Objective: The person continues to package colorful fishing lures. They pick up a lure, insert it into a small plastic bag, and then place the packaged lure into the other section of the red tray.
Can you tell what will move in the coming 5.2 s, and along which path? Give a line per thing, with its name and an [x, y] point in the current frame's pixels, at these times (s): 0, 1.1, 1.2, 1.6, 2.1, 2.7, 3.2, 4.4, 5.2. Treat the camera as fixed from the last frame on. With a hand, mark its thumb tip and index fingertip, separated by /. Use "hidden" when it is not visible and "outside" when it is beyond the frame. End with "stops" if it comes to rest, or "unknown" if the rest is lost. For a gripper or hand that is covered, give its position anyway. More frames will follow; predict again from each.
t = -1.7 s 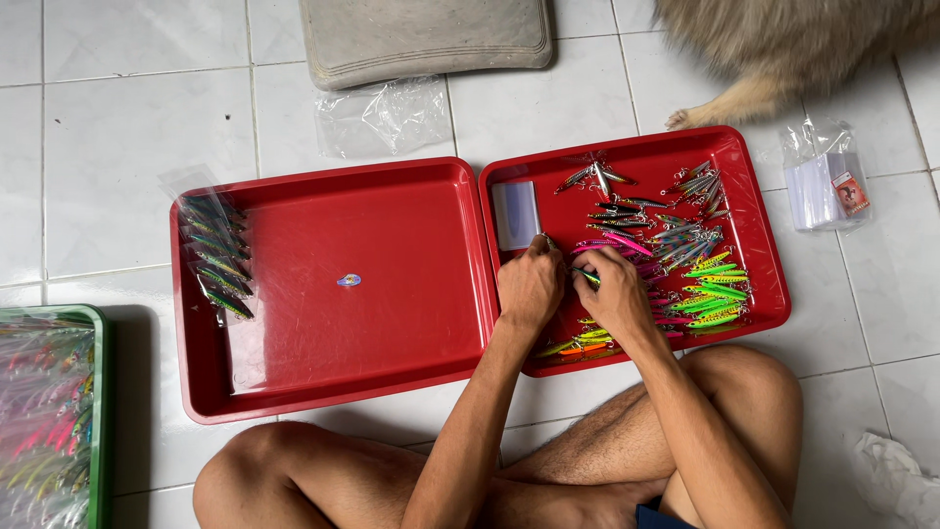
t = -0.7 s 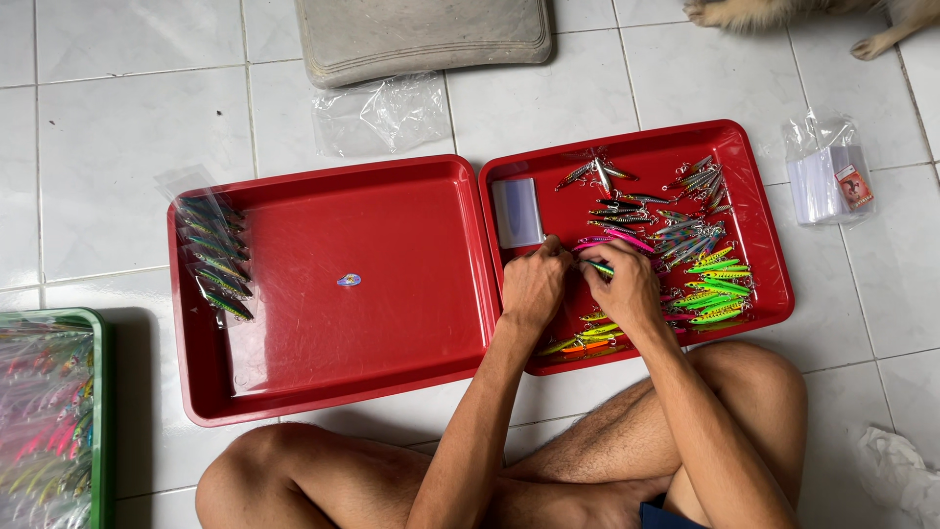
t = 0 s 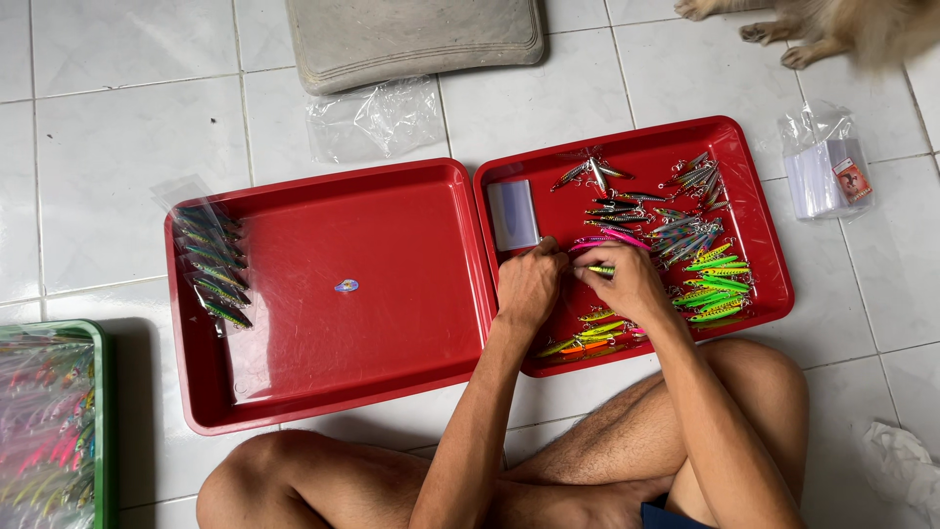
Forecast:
green and yellow fishing lure: [598, 270] [586, 258] [588, 261] [585, 265] [581, 261] [582, 261] [579, 262] [562, 279] [568, 282]
left hand: [554, 265]/[560, 274] [528, 280]/[535, 289] [537, 293]/[542, 287] [521, 286]/[522, 292] [533, 284]/[542, 279] [528, 277]/[534, 271] [526, 284]/[536, 277] [520, 268]/[525, 264] [524, 264]/[531, 264]
right hand: [579, 270]/[573, 262] [568, 258]/[564, 247] [568, 263]/[562, 252] [566, 266]/[557, 255] [566, 263]/[559, 250] [568, 261]/[563, 249] [567, 263]/[560, 249] [555, 268]/[552, 250] [558, 267]/[552, 253]

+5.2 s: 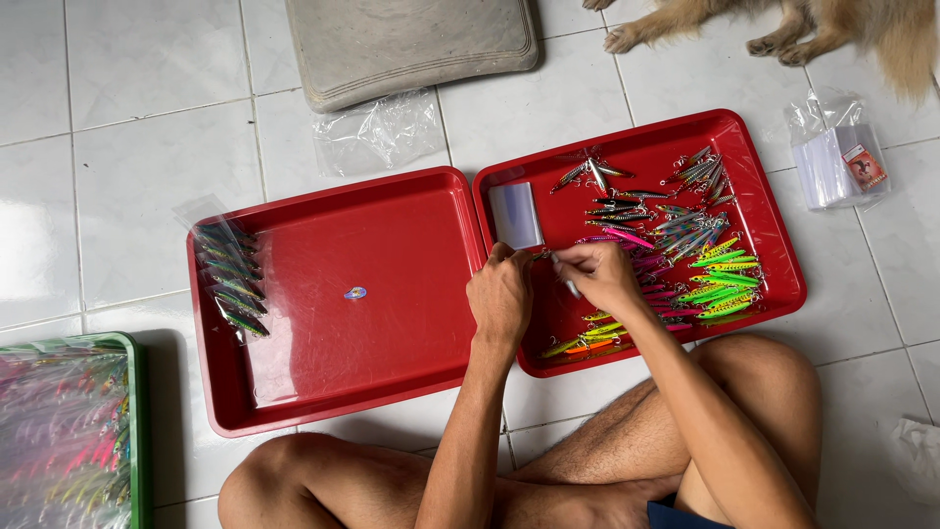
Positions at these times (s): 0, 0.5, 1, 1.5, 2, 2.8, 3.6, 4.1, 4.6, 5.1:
dark green and gold fishing lure: [535, 256] [539, 258] [541, 252] [539, 257] [536, 254] [524, 255] hidden hidden [536, 287] [537, 292]
left hand: [523, 266]/[531, 265] [526, 265]/[534, 264] [526, 264]/[532, 261] [529, 262]/[532, 259] [518, 264]/[525, 259] [513, 291]/[516, 287] [529, 267]/[533, 259] [533, 269]/[540, 265] [533, 269]/[539, 266] [541, 269]/[542, 269]
right hand: [558, 267]/[552, 254] [563, 263]/[557, 252] [568, 256]/[560, 245] [560, 264]/[553, 252] [574, 254]/[565, 238] [544, 257]/[539, 252] [550, 254]/[546, 246] [554, 252]/[548, 255] [559, 257]/[560, 262] [555, 255]/[557, 261]

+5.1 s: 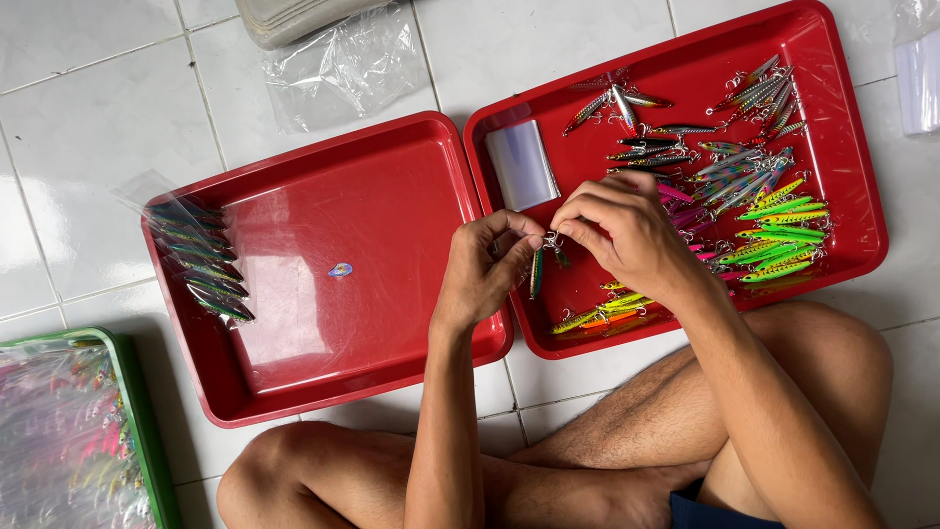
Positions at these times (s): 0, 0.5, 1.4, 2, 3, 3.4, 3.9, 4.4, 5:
green and yellow fishing lure: hidden hidden hidden hidden hidden hidden hidden [562, 248] [576, 223]
dark green and gold fishing lure: [536, 272] [533, 265] [540, 258] [537, 254] [544, 255] [544, 254] [539, 247] [539, 253] [561, 223]
left hand: [540, 243]/[542, 243] [537, 238]/[539, 233] [530, 223]/[532, 220] [535, 221]/[534, 218] [533, 229]/[536, 216] [538, 224]/[531, 213] [531, 218]/[526, 206] [531, 222]/[530, 211] [524, 227]/[527, 212]
right hand: [557, 225]/[561, 230] [548, 216]/[540, 218] [543, 228]/[541, 222] [553, 224]/[544, 228] [556, 224]/[552, 224] [555, 222]/[550, 219] [551, 218]/[564, 213] [557, 219]/[558, 222] [581, 188]/[594, 183]

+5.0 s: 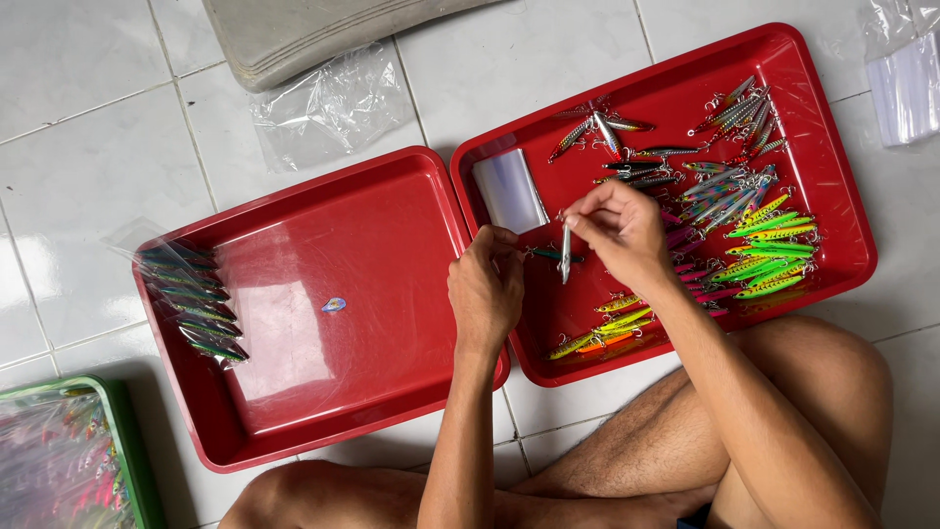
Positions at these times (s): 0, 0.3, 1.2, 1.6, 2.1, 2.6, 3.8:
green and yellow fishing lure: [566, 250] [554, 205] [513, 202] stops
dark green and gold fishing lure: [549, 254] [556, 257] [516, 247] [531, 278] [529, 284] [526, 290] [517, 335]
teal-backed fishing lure: hidden hidden hidden hidden hidden [567, 294] [581, 369]
small clear plastic bag: hidden hidden hidden hidden [517, 272] [486, 316] [534, 405]
left hand: [513, 259]/[515, 244] [518, 271]/[516, 249] [521, 262]/[510, 243] [526, 258]/[512, 244] [482, 239]/[497, 258] [464, 314]/[473, 300] [536, 419]/[523, 400]
right hand: [567, 217]/[580, 212] [587, 198]/[603, 199] [542, 249]/[533, 248] [544, 247]/[533, 248] [547, 262]/[540, 253] [539, 274]/[544, 259] [582, 377]/[579, 345]

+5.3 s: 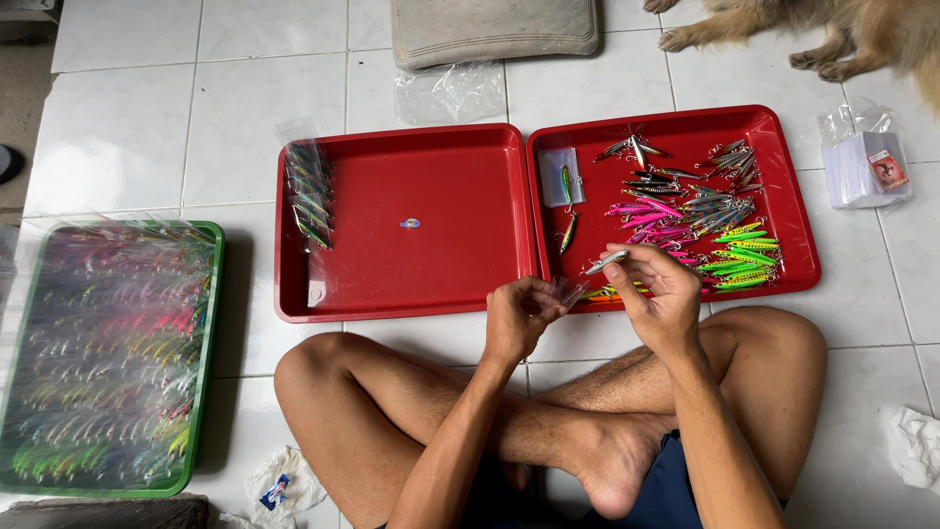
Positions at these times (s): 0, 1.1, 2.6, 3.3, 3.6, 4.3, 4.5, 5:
teal-backed fishing lure: [605, 263] [585, 274] [582, 274] [578, 284] [584, 268] [581, 279] [576, 284] [574, 283]
left hand: [561, 312]/[557, 295] [568, 312]/[560, 291] [571, 315]/[562, 288] [569, 311]/[558, 284] [569, 308]/[560, 284] [583, 320]/[568, 278] [578, 319]/[567, 280] [573, 316]/[563, 279]
right hand: [609, 263]/[611, 246] [583, 278]/[582, 267] [579, 277]/[582, 271] [577, 286]/[576, 274] [585, 273]/[580, 262] [579, 270]/[577, 251] [574, 275]/[573, 255] [573, 278]/[573, 254]

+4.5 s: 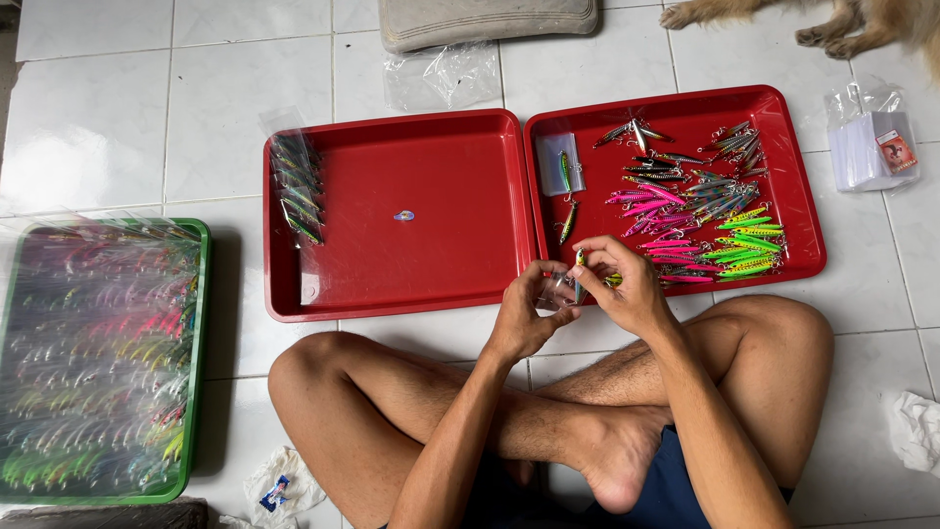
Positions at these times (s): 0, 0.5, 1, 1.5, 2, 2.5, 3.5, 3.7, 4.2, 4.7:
teal-backed fishing lure: [577, 278] [576, 277] [571, 287] [564, 302] [559, 307] [562, 311] [540, 272] stops
small clear plastic bag: [558, 289] [562, 290] [564, 290] [565, 293] [561, 302] [560, 302] [532, 269] stops
left hand: [580, 314]/[567, 273] [574, 311]/[564, 272] [573, 312]/[565, 277] [580, 315]/[566, 276] [578, 314]/[564, 275] [581, 303]/[566, 271] [521, 255]/[508, 254] [518, 257]/[507, 256] [519, 258]/[506, 258] [522, 262]/[494, 248]
right hand: [575, 268]/[574, 248] [574, 272]/[574, 247] [572, 268]/[567, 261] [566, 270]/[567, 276] [559, 280]/[560, 283] [558, 283]/[556, 283] [537, 284]/[536, 265] [539, 282]/[541, 265] [542, 279]/[544, 258] [546, 277]/[547, 258]

